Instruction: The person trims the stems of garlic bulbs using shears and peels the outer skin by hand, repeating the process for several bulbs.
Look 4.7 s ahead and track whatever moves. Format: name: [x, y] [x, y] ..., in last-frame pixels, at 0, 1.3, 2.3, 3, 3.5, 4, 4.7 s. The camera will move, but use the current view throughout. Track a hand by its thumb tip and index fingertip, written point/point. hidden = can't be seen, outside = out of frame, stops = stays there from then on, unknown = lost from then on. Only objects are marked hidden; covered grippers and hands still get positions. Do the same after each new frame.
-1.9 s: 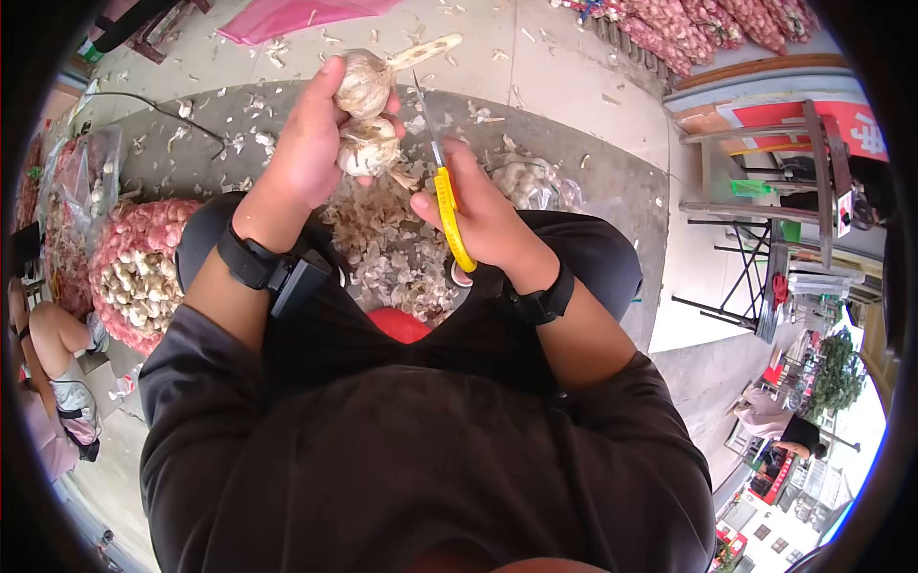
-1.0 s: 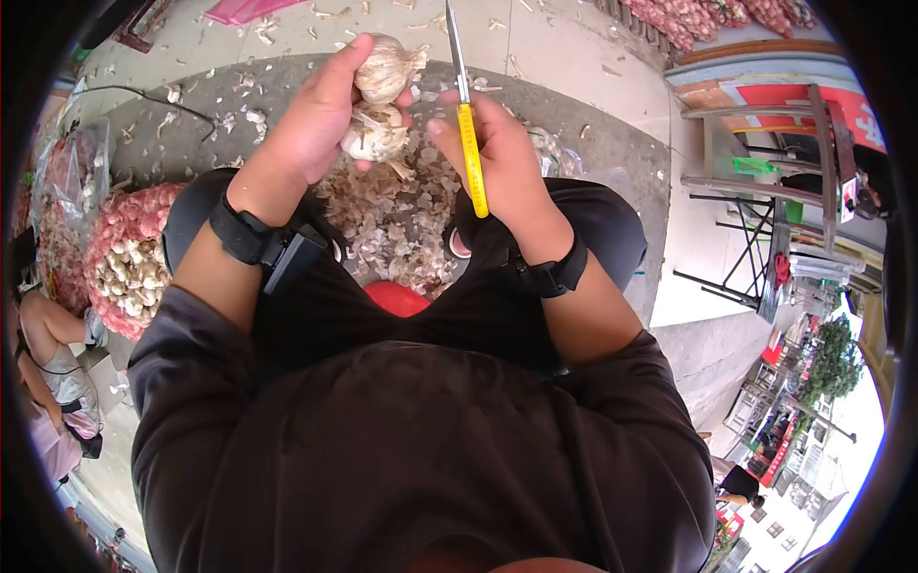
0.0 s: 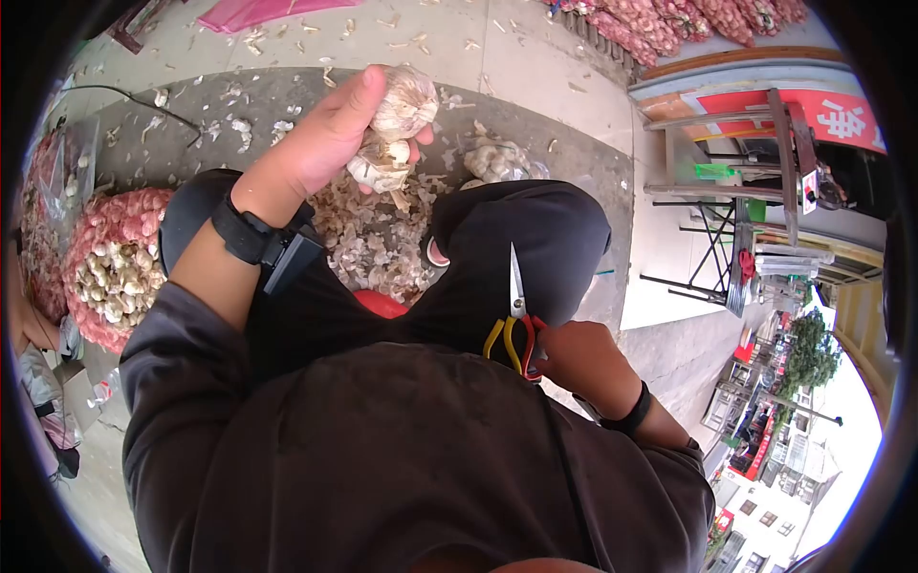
large white garlic bulb with purple streaks: [403, 103] [462, 145] [434, 128] [430, 115] [438, 108] [433, 108] [440, 113]
small cream garlic bulb: [379, 160] [424, 176] hidden hidden hidden hidden hidden
shears with yellow and red handles: [516, 318] [505, 271] hidden hidden hidden hidden hidden
left hand: [372, 62]/[426, 98] [456, 128]/[458, 161] [409, 83]/[425, 106] [447, 135]/[446, 111] [436, 116]/[435, 94] [432, 127]/[435, 79] [438, 123]/[438, 95]
right hand: [540, 360]/[553, 352] [447, 149]/[439, 122] [424, 124]/[421, 110] [455, 96]/[436, 97] [460, 83]/[434, 89] [457, 107]/[446, 85] [463, 88]/[436, 88]

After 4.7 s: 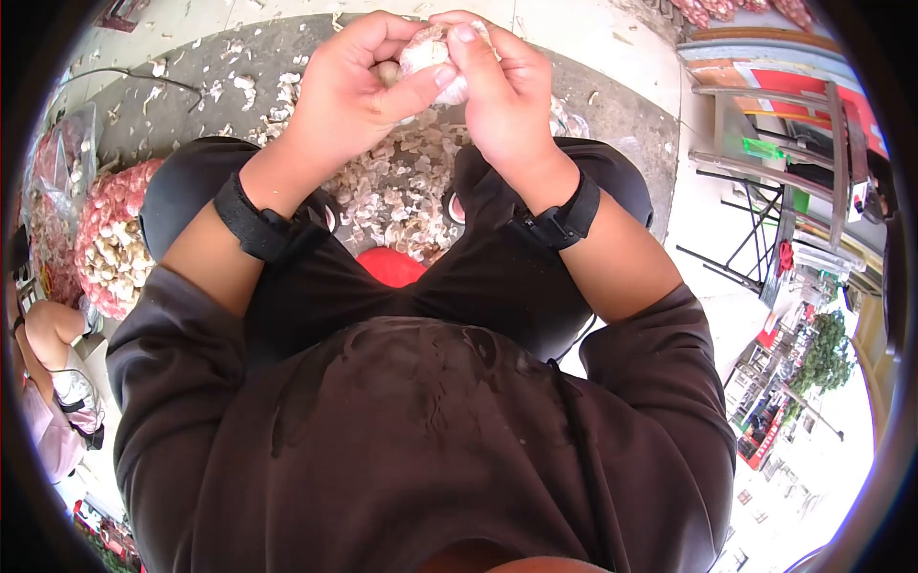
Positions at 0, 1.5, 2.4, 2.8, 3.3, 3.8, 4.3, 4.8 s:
large white garlic bulb with purple streaks: [438, 63] [443, 81] [414, 26] [423, 26] [427, 29] [434, 38] [442, 55] [417, 41]
small cream garlic bulb: hidden [388, 123] [378, 89] [383, 85] [376, 87] [375, 94] stops
left hand: [436, 77]/[437, 39] [430, 67]/[448, 64] outside/[418, 29] [373, 0]/[421, 20] [382, 9]/[408, 12] [395, 9]/[430, 27] [410, 37]/[433, 31] [434, 61]/[424, 46]
right hand: [467, 29]/[430, 30] [477, 23]/[423, 40] [446, 29]/outside [455, 35]/[435, 19] [434, 69]/[432, 76] [451, 73]/[441, 84] [482, 65]/[448, 24] [457, 54]/[450, 18]

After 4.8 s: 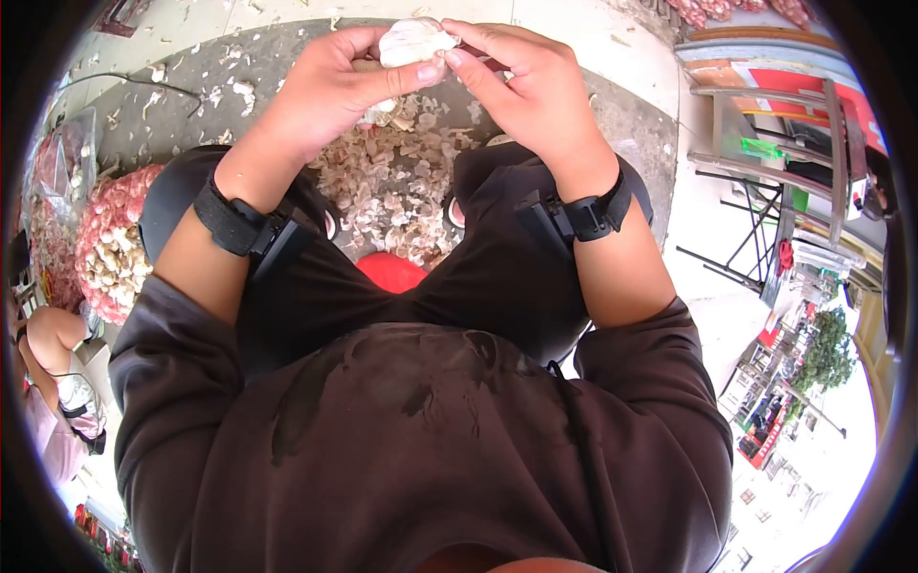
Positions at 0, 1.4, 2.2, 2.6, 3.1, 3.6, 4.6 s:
large white garlic bulb with purple streaks: [416, 47] [440, 80] [451, 81] [452, 73] [427, 45] [423, 46] [435, 44]
left hand: [433, 68]/[423, 52] [433, 117]/[445, 73] [430, 111]/[442, 67] [431, 96]/[447, 55] [415, 62]/[423, 37] [419, 59]/[419, 38] [418, 59]/[429, 38]
right hand: [456, 60]/[448, 23] [497, 41]/[492, 41] [475, 44]/[462, 36] [480, 45]/[472, 36] [471, 56]/[471, 25] [468, 59]/[470, 36] [496, 47]/[497, 42]

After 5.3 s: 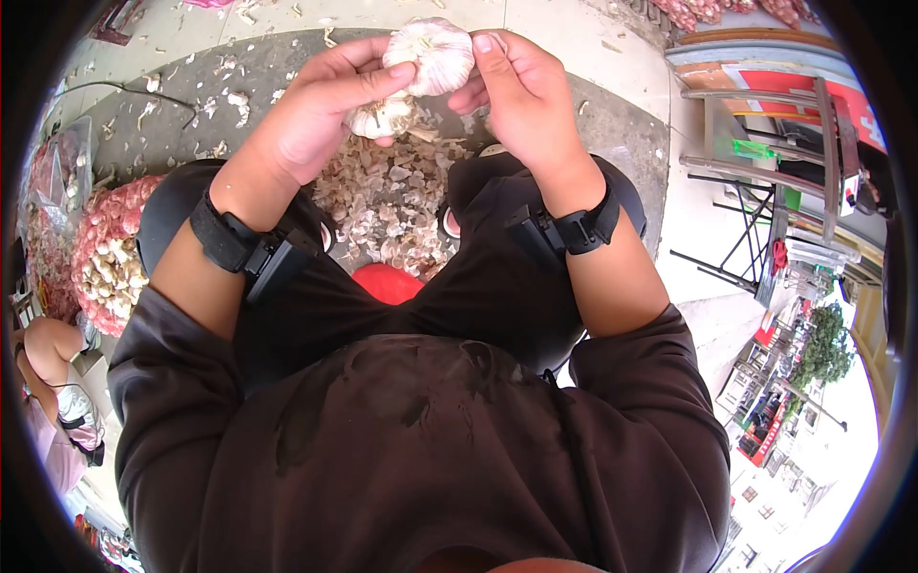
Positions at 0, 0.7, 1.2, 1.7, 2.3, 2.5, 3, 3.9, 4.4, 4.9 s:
large white garlic bulb with purple streaks: [429, 57] [425, 55] [688, 125] [630, 250] hidden hidden hidden hidden hidden hidden
small cream garlic bulb: [380, 113] [377, 108] [413, 106] [419, 115] [364, 59] [348, 38] [228, 46] [223, 46] [195, 70] [276, 22]
shears with yellow and red handles: hidden hidden [377, 111] [377, 111] [377, 111] [377, 111] [377, 111] [377, 111] [368, 128] [406, 81]
left hand: [407, 66]/[429, 56] [410, 55]/[419, 61] [426, 142]/[446, 76] [441, 104]/[441, 97] [379, 80]/[384, 40] [344, 29]/[371, 22] [215, 43]/[245, 28] [210, 45]/[232, 32] [186, 69]/[206, 55] [249, 6]/[290, 8]
right hand: [474, 44]/[452, 58] [427, 111]/[435, 43] [655, 121]/[682, 95] [640, 235]/[632, 237] [656, 218]/[648, 217] [853, 197]/[816, 134] [368, 76]/[369, 84] [367, 157]/[371, 147] [351, 156]/[349, 152] [357, 78]/[354, 71]

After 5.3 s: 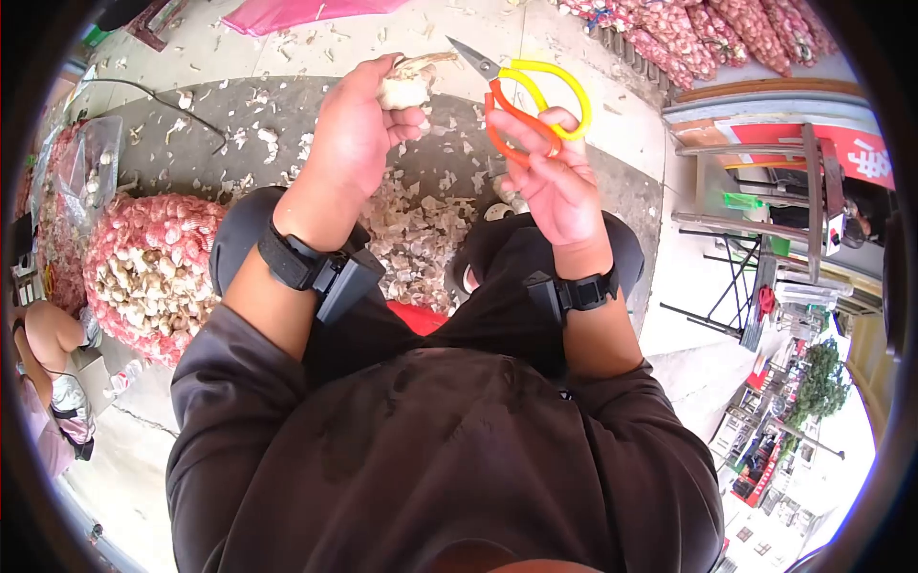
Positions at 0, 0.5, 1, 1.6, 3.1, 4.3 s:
small cream garlic bulb: [404, 86] [426, 74] [416, 72] [408, 73] [428, 107] [444, 147]
shears with yellow and red handles: [516, 93] [511, 121] [488, 143] [453, 166] [466, 167] [592, 310]
left hand: [379, 60]/[409, 67] [406, 65]/[425, 56] [395, 73]/[411, 47] [390, 63]/[411, 59] [414, 83]/[433, 93] [438, 146]/[459, 117]
right hand: [538, 150]/[535, 107] [508, 186]/[490, 185] [452, 203]/[491, 129] [437, 246]/[455, 143] [444, 187]/[455, 156] [576, 322]/[590, 304]

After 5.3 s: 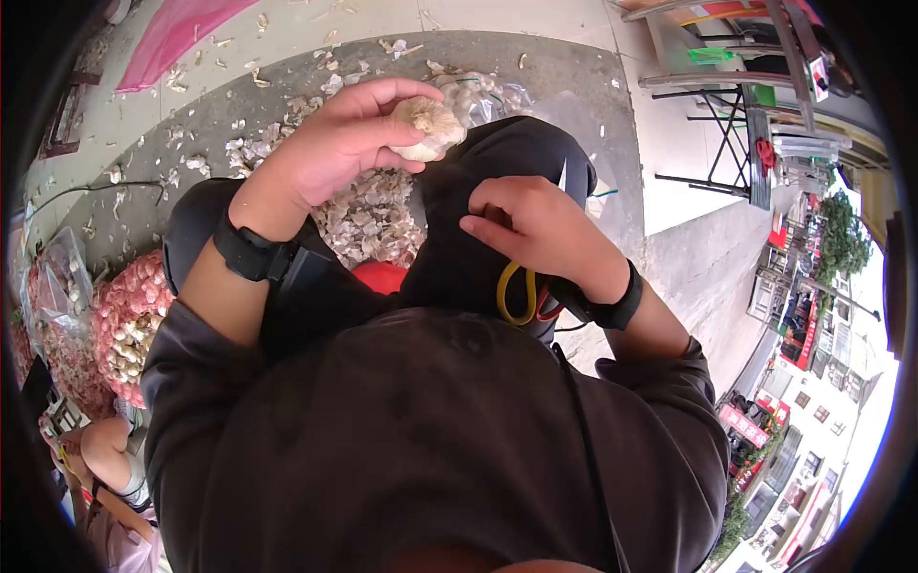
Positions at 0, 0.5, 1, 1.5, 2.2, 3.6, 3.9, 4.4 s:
small cream garlic bulb: [425, 129] [383, 189] [304, 166] [303, 140] [293, 162] [635, 176] [595, 190] hidden
left hand: [418, 131]/[443, 100] [365, 161]/[389, 148] [316, 160]/[336, 140] [299, 159]/[310, 105] [291, 147]/[306, 118] [337, 137]/[346, 132] [324, 134]/[331, 125] [98, 258]/[98, 248]
right hand: [468, 225]/[487, 219] [384, 218]/[382, 161] [316, 133]/[323, 122] [350, 105]/[355, 101] [337, 139]/[346, 130] [645, 158]/[628, 159] [617, 190]/[608, 189] [505, 278]/[500, 262]

